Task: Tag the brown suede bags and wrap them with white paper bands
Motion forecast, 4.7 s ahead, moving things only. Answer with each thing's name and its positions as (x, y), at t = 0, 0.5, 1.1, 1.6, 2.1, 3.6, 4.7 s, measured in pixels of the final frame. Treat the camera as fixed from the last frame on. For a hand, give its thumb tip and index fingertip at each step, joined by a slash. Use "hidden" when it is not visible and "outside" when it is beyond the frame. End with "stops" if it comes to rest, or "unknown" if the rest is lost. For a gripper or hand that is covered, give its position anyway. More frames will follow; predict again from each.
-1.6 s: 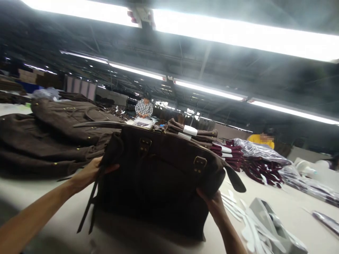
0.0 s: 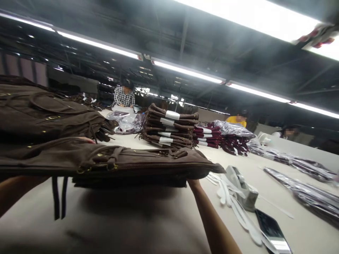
brown suede bag: (130, 166) (138, 179) (140, 177) (136, 175) (135, 175) (159, 170) (138, 200)
right hand: (181, 165)/(184, 160) (184, 183)/(181, 179) (175, 213)/(172, 204) (159, 197)/(156, 193) (158, 199)/(156, 193) (219, 109)/(219, 112) (173, 222)/(171, 204)

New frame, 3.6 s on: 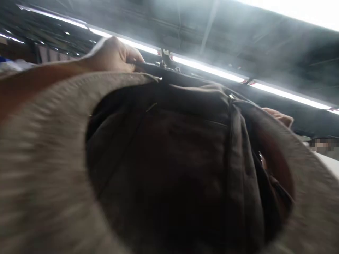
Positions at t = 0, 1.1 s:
brown suede bag: (175, 166) (153, 190)
left hand: (146, 69)/(144, 67) (122, 226)/(139, 201)
right hand: (247, 111)/(244, 114) (185, 217)/(183, 200)

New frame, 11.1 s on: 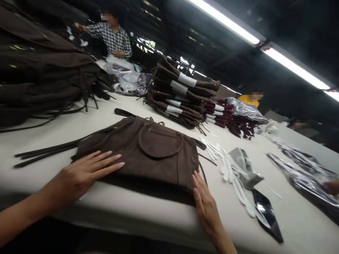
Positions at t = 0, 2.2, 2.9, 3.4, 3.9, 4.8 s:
brown suede bag: (146, 159) (132, 163) (131, 167) (140, 162) (153, 155) (151, 153)
left hand: (95, 172)/(121, 166) (93, 145)/(82, 137) (74, 139)/(90, 128) (96, 148)/(100, 155) (122, 160)/(142, 159) (131, 174)/(154, 167)
right hand: (195, 191)/(193, 176) (182, 151)/(181, 158) (189, 160)/(188, 159) (140, 213)/(152, 176) (200, 174)/(190, 166) (197, 175)/(193, 163)

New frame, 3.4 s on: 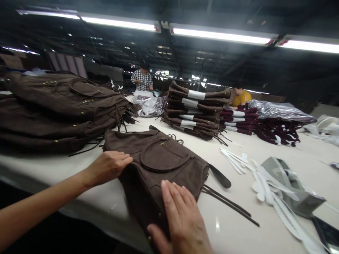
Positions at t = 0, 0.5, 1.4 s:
brown suede bag: (156, 173) (168, 167) (167, 166)
left hand: (125, 162)/(127, 167) (143, 172)/(159, 171) (151, 185)/(170, 179)
right hand: (157, 222)/(164, 185) (220, 188)/(207, 178) (219, 190)/(210, 176)

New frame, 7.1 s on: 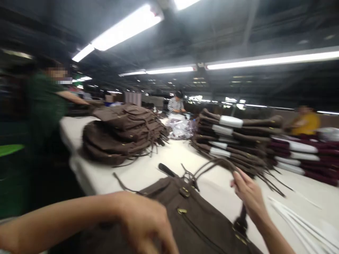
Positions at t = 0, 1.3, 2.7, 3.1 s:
brown suede bag: (185, 226) (200, 216) (161, 198) (169, 199)
white paper band: hidden (273, 191) (249, 183) (261, 191)
right hand: (233, 170)/(230, 167) (277, 199)/(277, 205) unknown

